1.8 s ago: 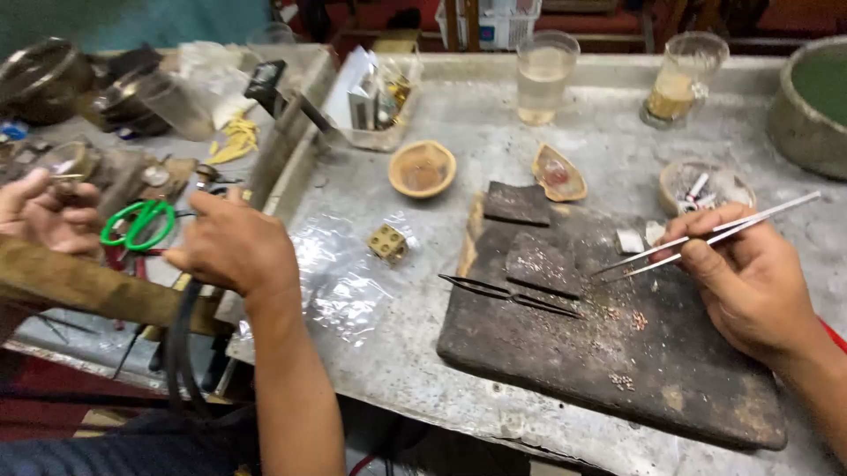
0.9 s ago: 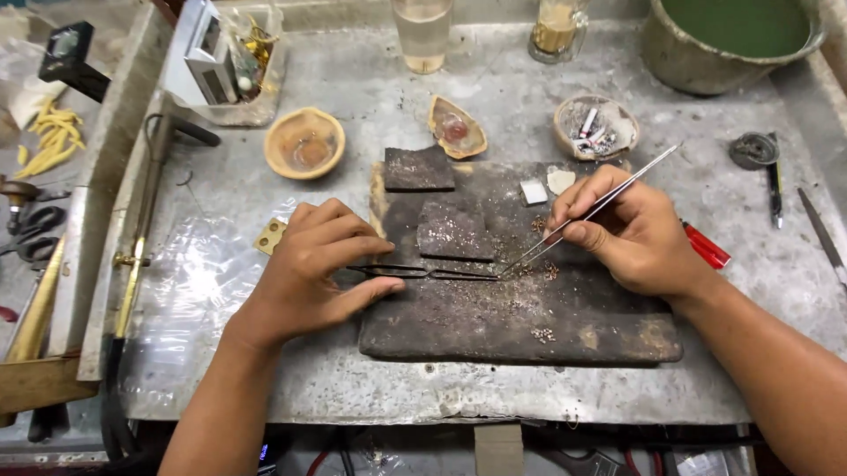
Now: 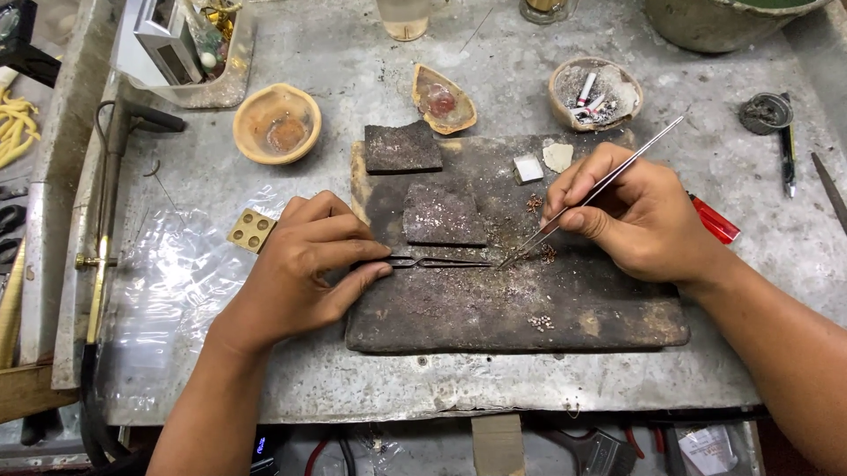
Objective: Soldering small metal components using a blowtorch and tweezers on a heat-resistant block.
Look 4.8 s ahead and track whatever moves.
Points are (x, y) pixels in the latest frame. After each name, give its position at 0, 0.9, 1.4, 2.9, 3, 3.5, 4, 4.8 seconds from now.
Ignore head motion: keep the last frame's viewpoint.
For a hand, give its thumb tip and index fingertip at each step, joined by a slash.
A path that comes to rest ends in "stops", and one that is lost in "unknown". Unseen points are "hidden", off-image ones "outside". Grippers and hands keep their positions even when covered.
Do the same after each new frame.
long silver tweezers: (593, 192) (588, 188) (589, 184) (625, 230) (623, 227) (619, 220) (619, 219) (621, 212)
right hand: (563, 218)/(574, 203) (562, 215)/(567, 193) (562, 212)/(572, 191) (570, 251)/(596, 228) (573, 248)/(599, 226) (575, 244)/(599, 220) (575, 244)/(598, 217) (576, 238)/(603, 213)

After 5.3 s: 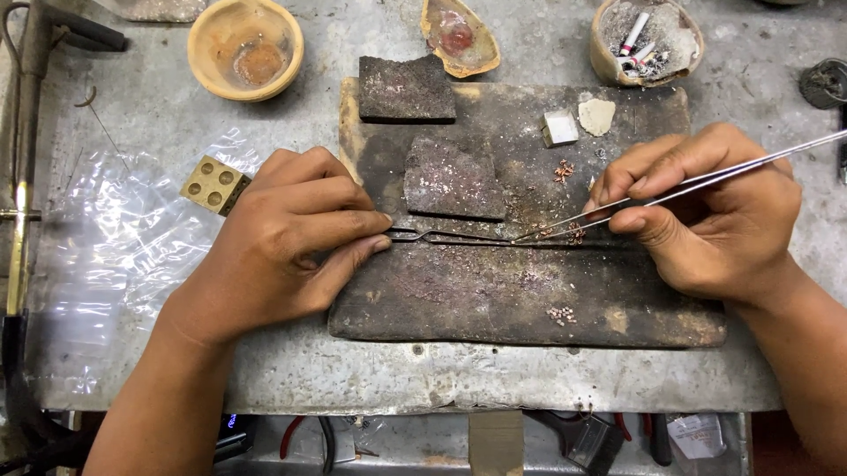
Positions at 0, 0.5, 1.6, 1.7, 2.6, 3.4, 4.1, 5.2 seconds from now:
long silver tweezers: (682, 189) (685, 189) (686, 182) (686, 182) (683, 183) outside hidden (650, 350)
brass blowtorch with black hose: (24, 181) (24, 181) (24, 181) (24, 181) (24, 181) (24, 181) outside (251, 179)
red disposable lighter: (780, 209) (780, 209) (780, 209) (780, 209) (780, 209) (780, 209) outside (596, 279)
left hand: (396, 237)/(389, 235) (393, 236)/(389, 232) (395, 236)/(391, 230) (395, 236)/(391, 232) (396, 238)/(389, 231) outside outside (84, 172)/(110, 223)
right hand: (615, 218)/(651, 188) (615, 218)/(654, 188) (609, 215)/(644, 185) (609, 214)/(644, 184) (610, 216)/(644, 186) outside (841, 264)/outside (601, 289)/(590, 243)

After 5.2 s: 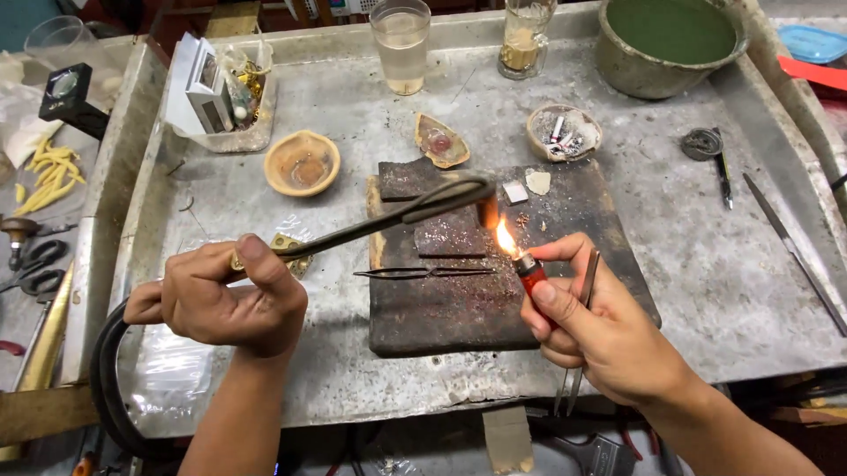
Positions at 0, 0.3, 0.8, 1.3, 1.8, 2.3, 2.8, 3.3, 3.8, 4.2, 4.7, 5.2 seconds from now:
long silver tweezers: (580, 324) (620, 270) (682, 187) (587, 222) (585, 228) (588, 224) (596, 223) stops
brass blowtorch with black hose: (324, 241) (319, 238) (314, 233) (313, 230) (318, 223) (321, 225) (329, 232) (390, 292) (382, 284) (387, 276) stops
red disposable lighter: (533, 279) (576, 233) (666, 230) stops
left hand: (239, 243)/(244, 273) (233, 238)/(237, 269) (226, 240)/(230, 269) (233, 233)/(238, 275) (241, 223)/(240, 261) (239, 225)/(238, 264) (245, 232)/(245, 265) (305, 278)/(301, 297) (297, 271)/(292, 289) (307, 266)/(302, 282) (299, 263)/(294, 278) (311, 259)/(306, 282)
right hand: (542, 288)/(532, 262) (591, 250)/(586, 211) (737, 123)/(684, 164) (570, 248)/(575, 225) (565, 255)/(574, 236) (566, 250)/(578, 232) (569, 250)/(584, 234) (567, 247)/(579, 229) stops

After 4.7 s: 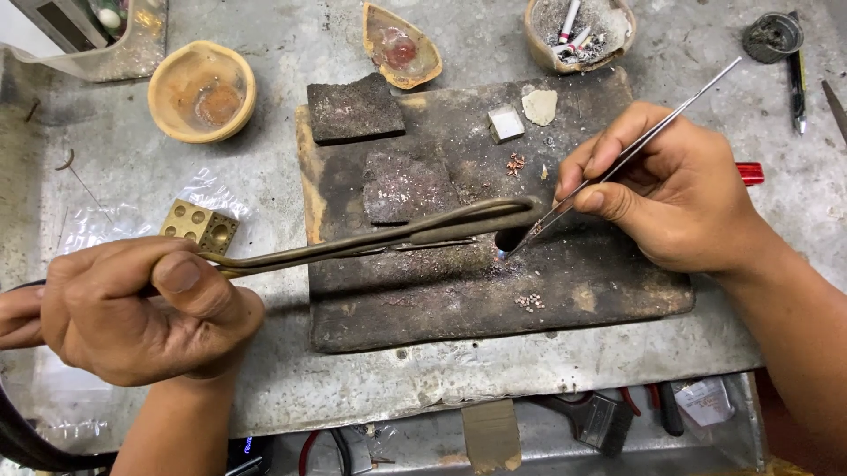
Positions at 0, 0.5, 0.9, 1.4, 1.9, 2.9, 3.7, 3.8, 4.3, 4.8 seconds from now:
long silver tweezers: (626, 156) (629, 157) (616, 151) (611, 154) (618, 148) (672, 131) (787, 200) (814, 221) (824, 328) (596, 341)
brass blowtorch with black hose: (311, 253) (316, 252) (316, 253) (319, 252) (319, 253) (313, 254) (282, 195) (278, 192) (278, 204) (264, 231)
red disposable lighter: (749, 173) (749, 173) (749, 173) (749, 173) (749, 173) (749, 173) (749, 173) (749, 173) (729, 300) (543, 292)
left hand: (164, 258)/(185, 268) (176, 253)/(200, 275) (181, 248)/(207, 272) (185, 250)/(204, 273) (182, 253)/(201, 271) (181, 245)/(195, 276) (135, 217)/(161, 249) (129, 216)/(150, 242) (132, 230)/(152, 257) (125, 247)/(156, 279)
right hand: (580, 199)/(601, 171) (581, 201)/(600, 174) (569, 192)/(589, 165) (576, 186)/(591, 159) (576, 188)/(596, 159) (673, 132)/(667, 128) (740, 217)/(755, 218) (734, 269)/(759, 236) (749, 308)/(726, 226) (551, 286)/(534, 256)

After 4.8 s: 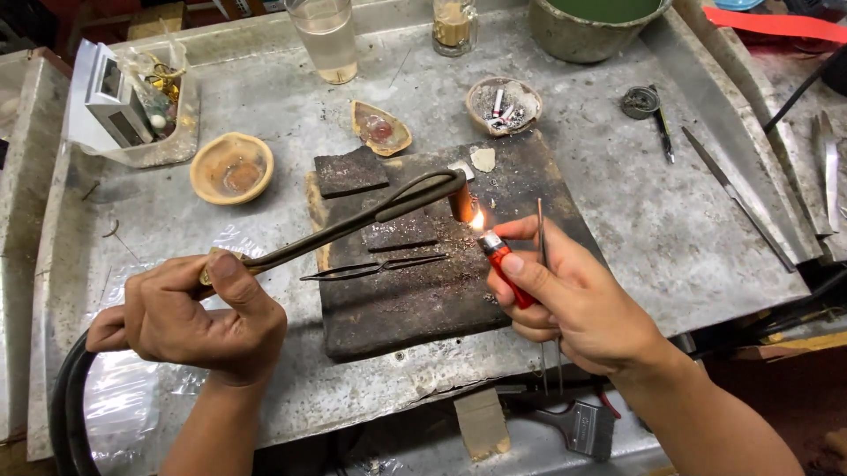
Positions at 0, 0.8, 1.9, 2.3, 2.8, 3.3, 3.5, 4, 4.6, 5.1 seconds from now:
long silver tweezers: (545, 294) (675, 144) (569, 192) (569, 191) (568, 191) (566, 187) (551, 159) (502, 148) stops
brass blowtorch with black hose: (304, 246) (341, 257) (316, 264) (321, 264) (328, 267) (309, 253) (257, 222) (275, 232) (283, 238) (285, 237)
red disposable lighter: (507, 270) (668, 184) stops
left hand: (214, 257)/(226, 286) (250, 260)/(261, 275) (215, 276)/(226, 281) (220, 274)/(234, 282) (226, 278)/(226, 280) (207, 263)/(220, 277) (146, 255)/(169, 272) (170, 257)/(182, 277) (191, 257)/(197, 266) (193, 258)/(201, 265)
right hand: (509, 260)/(496, 243) (753, 74)/(681, 129) (541, 219)/(551, 202) (540, 220)/(551, 202) (540, 218)/(550, 202) (539, 213)/(552, 195) (520, 187)/(529, 172) (482, 171)/(488, 155) (480, 171)/(489, 153) (481, 162)/(494, 147)

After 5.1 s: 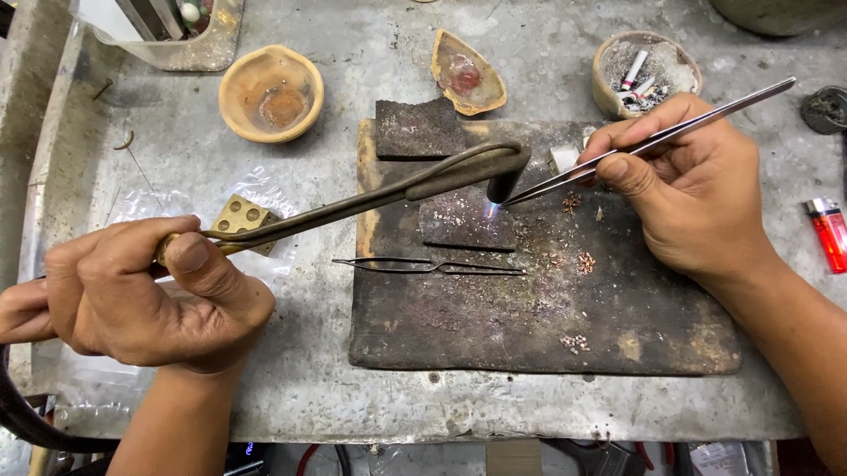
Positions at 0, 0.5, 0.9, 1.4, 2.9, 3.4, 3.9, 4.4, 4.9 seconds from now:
left hand: (177, 240)/(197, 236) (177, 244)/(194, 232) (175, 245)/(194, 227) (182, 243)/(194, 235) (173, 241)/(186, 225) (175, 240)/(184, 229) stops

